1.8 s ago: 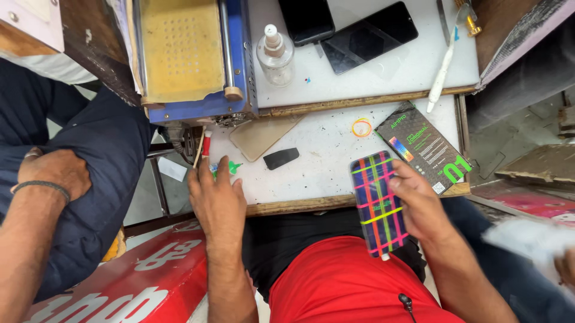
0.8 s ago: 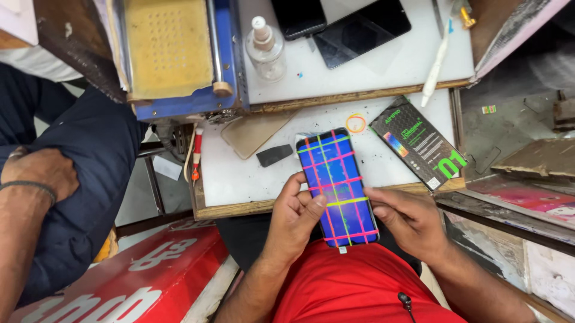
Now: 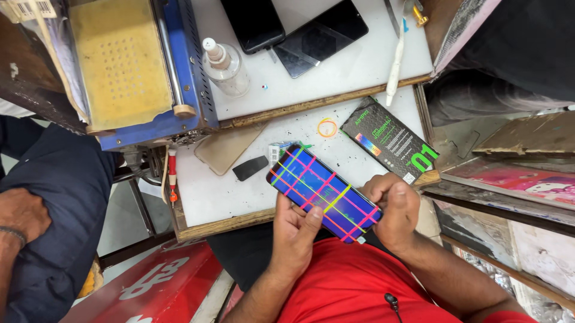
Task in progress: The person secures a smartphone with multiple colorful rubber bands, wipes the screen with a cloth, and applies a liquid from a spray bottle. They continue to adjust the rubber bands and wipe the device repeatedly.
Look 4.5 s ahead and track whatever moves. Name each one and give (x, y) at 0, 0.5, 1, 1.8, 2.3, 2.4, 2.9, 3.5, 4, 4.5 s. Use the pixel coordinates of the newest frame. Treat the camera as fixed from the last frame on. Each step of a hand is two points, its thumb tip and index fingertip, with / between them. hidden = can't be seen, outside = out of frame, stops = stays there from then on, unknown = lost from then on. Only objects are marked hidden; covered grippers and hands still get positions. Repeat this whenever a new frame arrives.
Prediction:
smartphone wrapped in colorful rubber bands: (323, 193) (310, 191) (299, 185) (341, 215) (338, 214) (338, 213) (341, 212) (389, 184) (372, 171) (381, 169)
left hand: (318, 209)/(304, 177) (299, 205)/(286, 170) (300, 203)/(284, 175) (323, 220)/(336, 191) (326, 222)/(327, 188) (326, 224)/(325, 189) (326, 229)/(320, 196) (276, 196)/(270, 179) (272, 145)/(268, 134) outside
right hand: (403, 188)/(376, 198) (361, 205)/(358, 203) (365, 190)/(354, 167) (383, 188)/(382, 178) (375, 195)/(379, 187) (377, 193)/(380, 187) (381, 190)/(385, 185) (398, 187)/(404, 169) (374, 177)/(377, 161) (380, 174)/(380, 163)

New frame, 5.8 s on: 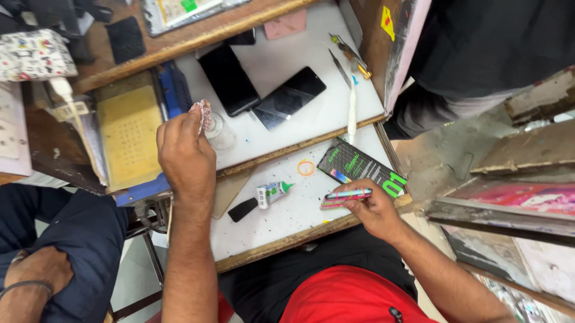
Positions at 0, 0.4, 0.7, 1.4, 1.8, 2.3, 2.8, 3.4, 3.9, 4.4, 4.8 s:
smartphone wrapped in colorful rubber bands: (347, 198) (351, 201) (355, 218) (346, 230) (344, 232) (338, 231) (337, 230) (336, 232) (334, 234) stops
pink patterned cloth: (203, 115) (211, 105) (232, 181) (289, 227) (260, 222) (280, 219) (280, 223) (274, 224) (270, 226) (270, 223) (254, 233)
left hand: (198, 128)/(199, 107) (205, 118)/(207, 105) (229, 187)/(229, 177) (308, 222)/(311, 228) (269, 206)/(285, 201) (302, 217)/(300, 217) (300, 220)/(306, 216) (297, 223)/(298, 219) (293, 222)/(300, 222) (296, 223)/(296, 217) (276, 215)/(286, 207)
right hand: (349, 201)/(347, 189) (360, 196)/(355, 179) (361, 213)/(355, 192) (346, 231)/(343, 216) (348, 224)/(343, 207) (338, 229)/(338, 213) (337, 228)/(335, 213) (335, 230)/(334, 214) (334, 231)/(332, 217) stops

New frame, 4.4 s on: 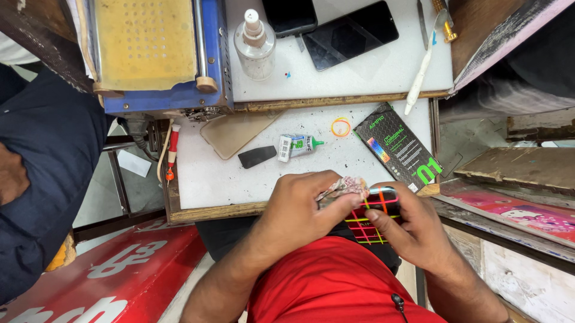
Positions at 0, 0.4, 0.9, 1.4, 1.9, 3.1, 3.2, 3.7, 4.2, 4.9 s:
smartphone wrapped in colorful rubber bands: (371, 215) (368, 214) (371, 219) (359, 224) (362, 231) (362, 231) (364, 229) (366, 232) (361, 235) (361, 241)
pink patterned cloth: (342, 191) (315, 196) (339, 195) (308, 196) (340, 209) (339, 204) (333, 201) (340, 202) (314, 199) (328, 213)
left hand: (356, 197)/(351, 189) (331, 180)/(341, 174) (345, 196)/(347, 185) (318, 196)/(316, 188) (354, 212)/(349, 205) (358, 204)/(344, 200) (358, 189)/(350, 192) (354, 201)/(353, 198) (339, 175)/(344, 186) (356, 203)/(343, 196)
right hand: (371, 213)/(371, 197) (374, 210)/(370, 195) (376, 209)/(367, 190) (360, 222)/(356, 209) (361, 233)/(349, 206) (358, 230)/(352, 209) (359, 229)/(353, 207) (360, 230)/(349, 203) (358, 235)/(345, 206) (348, 238)/(346, 217)

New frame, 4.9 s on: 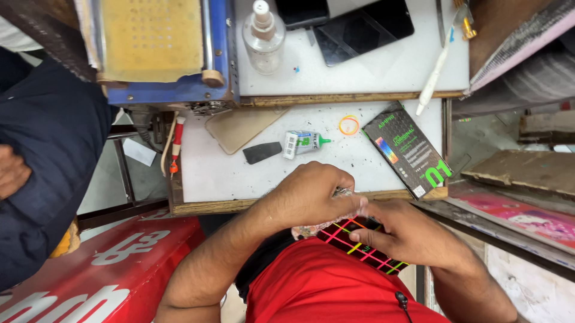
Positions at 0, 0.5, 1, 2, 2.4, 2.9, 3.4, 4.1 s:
smartphone wrapped in colorful rubber bands: (363, 240) (363, 233) (363, 232) (363, 189) (369, 201) (375, 179) (361, 181) (366, 180)
pink patterned cloth: (331, 211) (320, 196) (317, 205) (317, 230) (324, 231) (301, 204) (406, 183) (405, 192)
left hand: (360, 202)/(346, 195) (337, 195)/(335, 197) (341, 196)/(344, 195) (339, 195)/(352, 196) (345, 204)/(358, 202) (308, 196)/(311, 185) (388, 199)/(407, 181) (385, 207)/(411, 186)
right hand: (350, 237)/(348, 216) (351, 227)/(337, 202) (352, 230)/(345, 213) (400, 176)/(358, 151) (407, 206)/(366, 160) (410, 168)/(361, 153) (396, 172)/(358, 163) (408, 166)/(361, 160)

